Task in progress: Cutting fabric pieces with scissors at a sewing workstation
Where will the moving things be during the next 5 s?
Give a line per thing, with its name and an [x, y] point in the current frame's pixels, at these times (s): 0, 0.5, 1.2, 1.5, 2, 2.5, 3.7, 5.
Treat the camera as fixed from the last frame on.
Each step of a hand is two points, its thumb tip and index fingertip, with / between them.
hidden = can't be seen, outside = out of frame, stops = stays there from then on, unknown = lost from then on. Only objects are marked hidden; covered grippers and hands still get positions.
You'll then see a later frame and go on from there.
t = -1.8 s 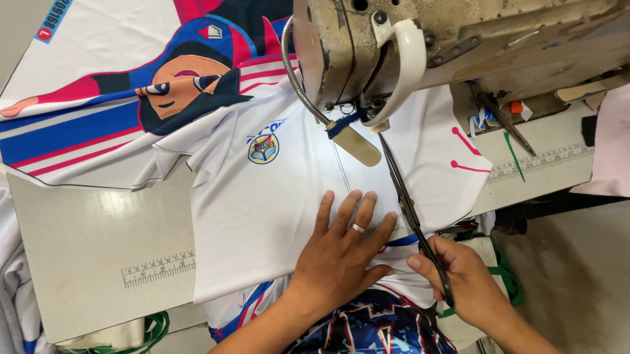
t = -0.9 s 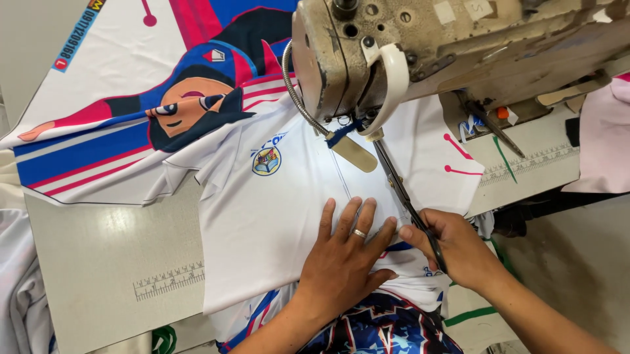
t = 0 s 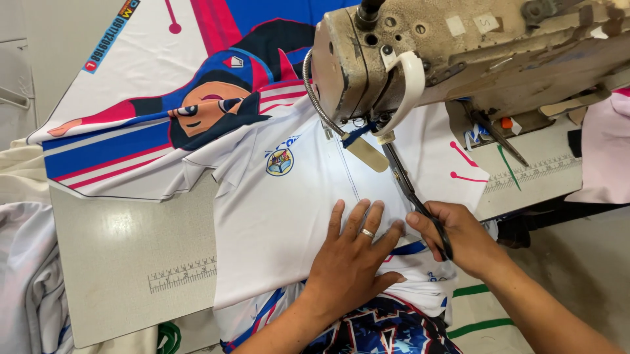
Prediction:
large black tailor scissors: [411, 193] [450, 180] [470, 152] [470, 152] [470, 152] [470, 152] hidden [218, 281]
white printed jersey with cartoon figure: [289, 123] [279, 124] [262, 120] stops
small white fabric strip with blue corner: hidden hidden hidden hidden hidden [493, 190] [100, 227] [110, 250]
left hand: [401, 277]/[399, 224] [234, 132]/[201, 123] [273, 144]/[249, 121] [284, 178]/[259, 122] [235, 219]/[216, 182] [481, 287]/[485, 242] [157, 261]/[124, 232] [159, 273]/[95, 253]
right hand: [406, 215]/[428, 237] [435, 213]/[478, 230] [506, 181]/[511, 165] unknown

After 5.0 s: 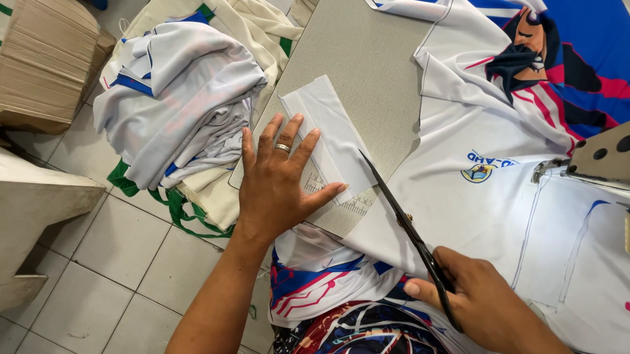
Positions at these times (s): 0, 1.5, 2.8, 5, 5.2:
large black tailor scissors: [413, 234] [392, 197] [376, 162] outside outside
small white fabric strip with blue corner: [328, 140] [325, 137] [325, 134] [354, 152] [354, 152]
left hand: [344, 186]/[316, 133] [343, 188]/[313, 134] [344, 188]/[315, 133] [351, 169]/[328, 136] [332, 162]/[268, 98]
right hand: [405, 280]/[449, 290] [383, 238]/[425, 248] [363, 195]/[408, 205] unknown

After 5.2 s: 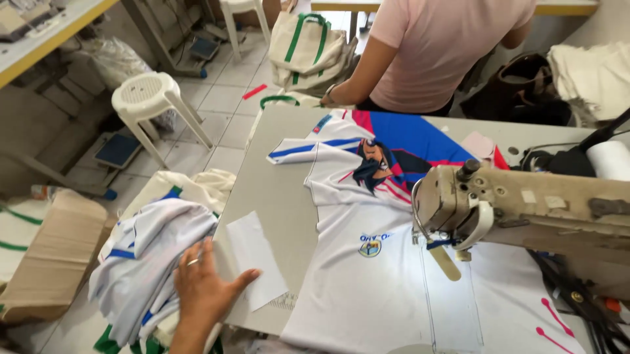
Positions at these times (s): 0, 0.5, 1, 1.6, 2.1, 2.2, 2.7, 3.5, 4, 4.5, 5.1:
small white fabric strip with blue corner: [257, 260] [234, 254] [354, 340] [389, 296] [371, 323] [381, 296] [390, 290] [390, 289] [390, 288] [392, 297] [398, 289]
left hand: [256, 272]/[204, 239] [227, 278]/[230, 268] [340, 329]/[336, 326] [385, 253]/[381, 253] [375, 264]/[362, 268] [383, 253]/[378, 259] [396, 245]/[391, 250] [396, 244]/[393, 245] [396, 245]/[394, 242] [400, 279]/[395, 264] [410, 301]/[401, 260]

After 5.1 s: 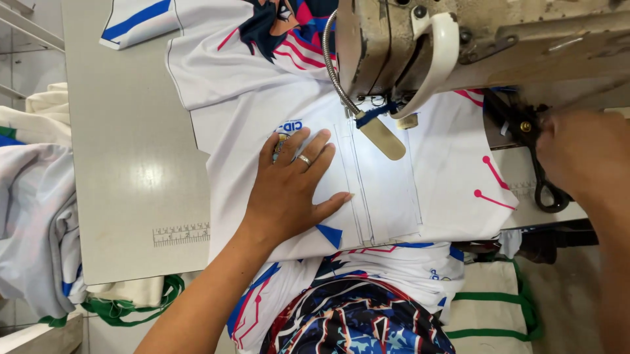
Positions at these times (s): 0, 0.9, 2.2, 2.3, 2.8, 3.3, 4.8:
white printed jersey with cartoon figure: [300, 90] [300, 90] [300, 90] [300, 90] [300, 92] [308, 85] [308, 73]
small white fabric strip with blue corner: [333, 185] [332, 186] [331, 183] [333, 183] [332, 186] [337, 175] [339, 158]
slim dark metal snips: hidden [417, 169] [563, 147] [568, 143] [544, 132] stops
left hand: [348, 194]/[330, 149] [348, 195]/[331, 153] [346, 194]/[330, 153] [347, 193]/[331, 152] [347, 193]/[332, 153] [354, 184]/[340, 142] [355, 168]/[340, 124]
right hand: [551, 134]/[555, 146] [390, 156]/[389, 148] [558, 161]/[567, 153] [559, 148]/[554, 142] [353, 186]/[344, 151] [362, 179]/[352, 141] [363, 159]/[355, 123]

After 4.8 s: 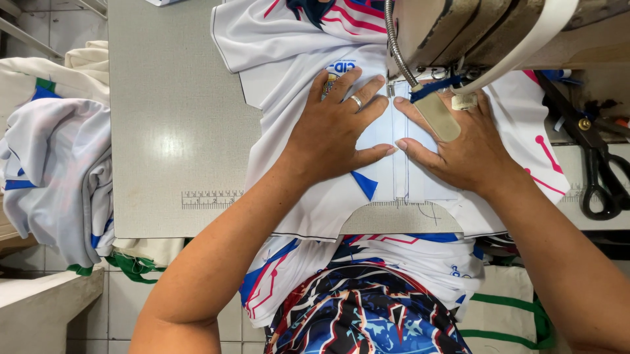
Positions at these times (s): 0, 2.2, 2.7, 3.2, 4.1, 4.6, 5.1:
white printed jersey with cartoon figure: [354, 44] [349, 41] [347, 38] [349, 42] [368, 49] stops
left hand: [392, 150]/[383, 101] [388, 146]/[378, 101] [389, 146]/[377, 101] [389, 147]/[377, 103] [379, 185]/[381, 184] [378, 192]/[369, 189] [389, 196]/[369, 190]

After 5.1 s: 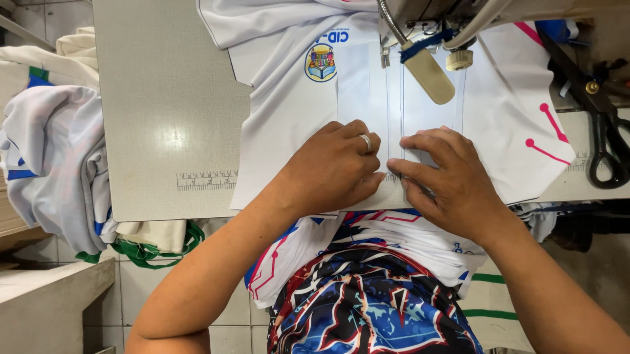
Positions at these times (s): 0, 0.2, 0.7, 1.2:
small white fabric strip with blue corner: [364, 104] [365, 103] [367, 107] [367, 88]
left hand: [382, 176]/[362, 171] [378, 166]/[378, 148] [378, 160]/[378, 125] [378, 139]/[378, 102]
right hand: [405, 177]/[391, 164] [405, 178]/[390, 165] [406, 169]/[389, 157] [407, 149]/[388, 137]

